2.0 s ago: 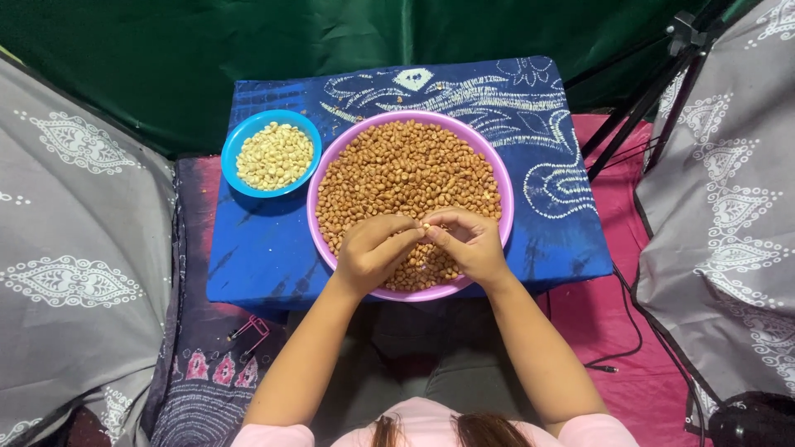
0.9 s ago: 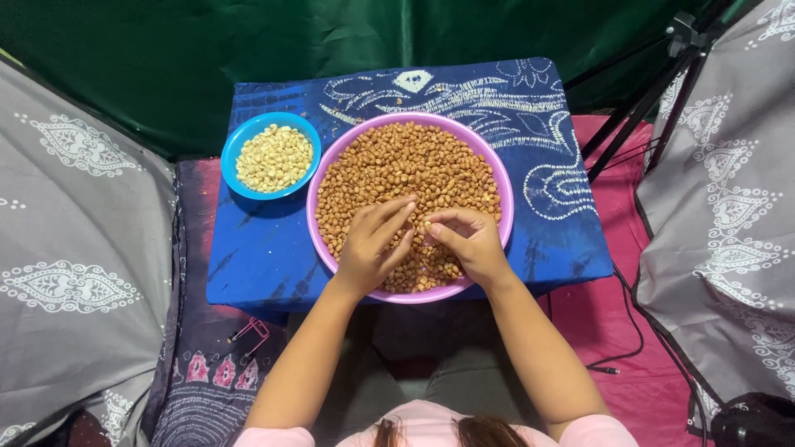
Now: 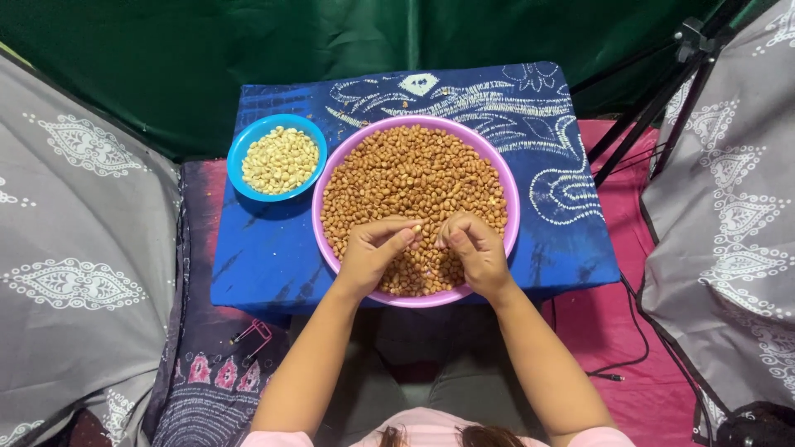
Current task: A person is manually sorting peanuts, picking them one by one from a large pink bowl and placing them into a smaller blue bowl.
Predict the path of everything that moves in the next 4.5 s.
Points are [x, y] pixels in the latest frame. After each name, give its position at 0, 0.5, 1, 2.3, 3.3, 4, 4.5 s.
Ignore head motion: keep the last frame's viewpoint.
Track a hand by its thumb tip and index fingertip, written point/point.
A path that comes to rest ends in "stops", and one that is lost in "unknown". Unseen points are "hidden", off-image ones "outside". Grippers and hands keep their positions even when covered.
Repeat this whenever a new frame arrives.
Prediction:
right hand: [450, 230]/[447, 244] [428, 239]/[428, 232] [431, 231]/[428, 225] [437, 237]/[433, 228] [434, 234]/[431, 226] stops

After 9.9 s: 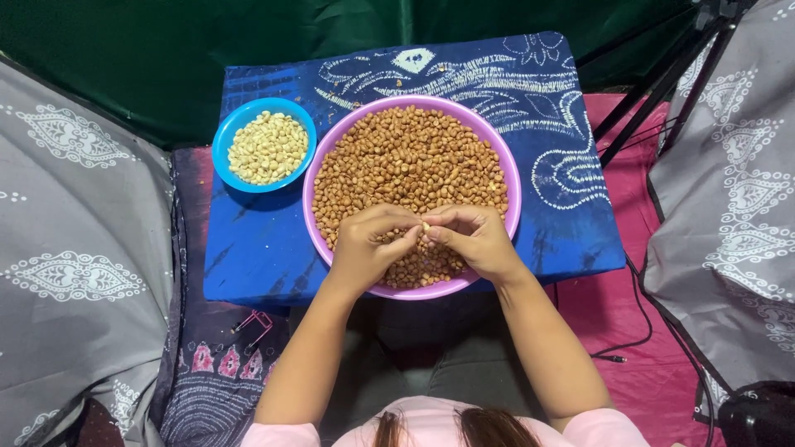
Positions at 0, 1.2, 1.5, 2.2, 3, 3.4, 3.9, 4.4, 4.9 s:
left hand: [418, 228]/[422, 224] [420, 237]/[418, 236] [419, 234]/[419, 235] [421, 235]/[419, 233] [417, 239]/[419, 236] [417, 238]/[417, 238] [409, 240]/[412, 241] [417, 231]/[419, 223] [419, 232]/[421, 233]
right hand: [430, 233]/[426, 220] [425, 239]/[422, 229] [427, 241]/[423, 230] [427, 241]/[424, 231] [424, 251]/[426, 240] [423, 248]/[425, 239] [440, 233]/[441, 222] [436, 232]/[435, 222] [429, 240]/[429, 229]

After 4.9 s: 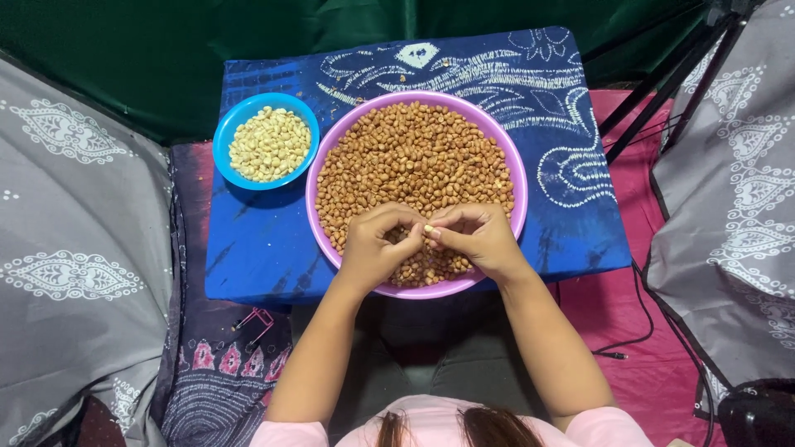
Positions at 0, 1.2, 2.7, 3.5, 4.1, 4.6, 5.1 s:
peanut: [429, 228] [354, 169] hidden hidden hidden hidden hidden
left hand: [422, 227]/[424, 228] [343, 183]/[343, 177] [383, 278]/[392, 274] [412, 265]/[414, 253] [408, 249]/[409, 239] [406, 244]/[408, 232] [405, 236]/[410, 230]
right hand: [432, 235]/[432, 224] [364, 174]/[363, 177] [445, 259]/[442, 245] [428, 267]/[426, 258] [416, 246]/[415, 240] [418, 239]/[415, 233] [419, 238]/[417, 233]

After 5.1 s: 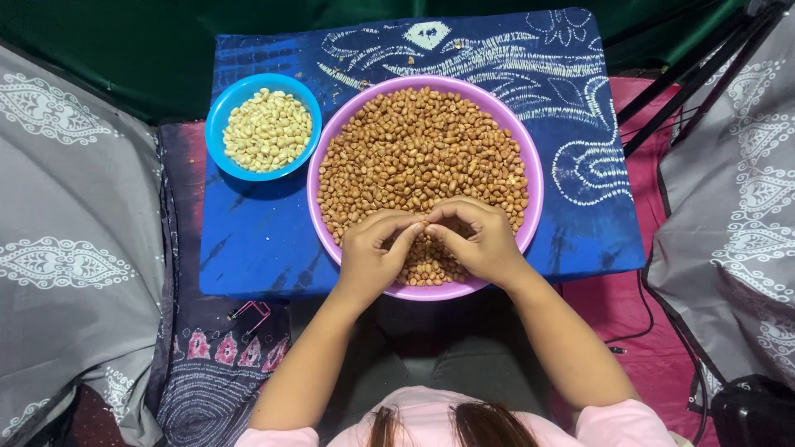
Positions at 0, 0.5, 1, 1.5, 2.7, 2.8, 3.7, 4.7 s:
left hand: [419, 226]/[424, 220] [417, 227]/[423, 217] [420, 235]/[426, 221] [420, 246]/[420, 233] [419, 251]/[419, 238] [420, 248]/[418, 234] stops

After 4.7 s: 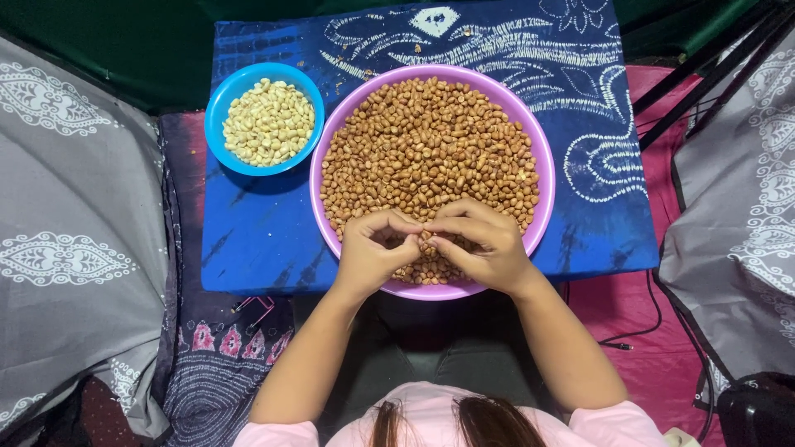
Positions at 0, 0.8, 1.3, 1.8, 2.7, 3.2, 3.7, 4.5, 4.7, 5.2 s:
peanut: [426, 233] [428, 233] [432, 231] [436, 232] [440, 218] [441, 219] [445, 225] [433, 234] [431, 230] [434, 237]
left hand: [419, 242]/[417, 232] [422, 244]/[420, 232] [423, 243]/[424, 228] [433, 236]/[434, 229] [431, 225]/[438, 224] [429, 222]/[435, 223] [436, 236]/[441, 227] [423, 239]/[429, 227] [421, 240]/[423, 227] [428, 246]/[425, 239]
right hand: [432, 237]/[428, 230] [433, 238]/[431, 232] [434, 235]/[435, 226] [443, 231]/[440, 228] [446, 223]/[448, 216] [447, 226]/[449, 217] [443, 235]/[453, 229] [434, 242]/[439, 240] [435, 238]/[437, 235] [432, 241]/[443, 243]

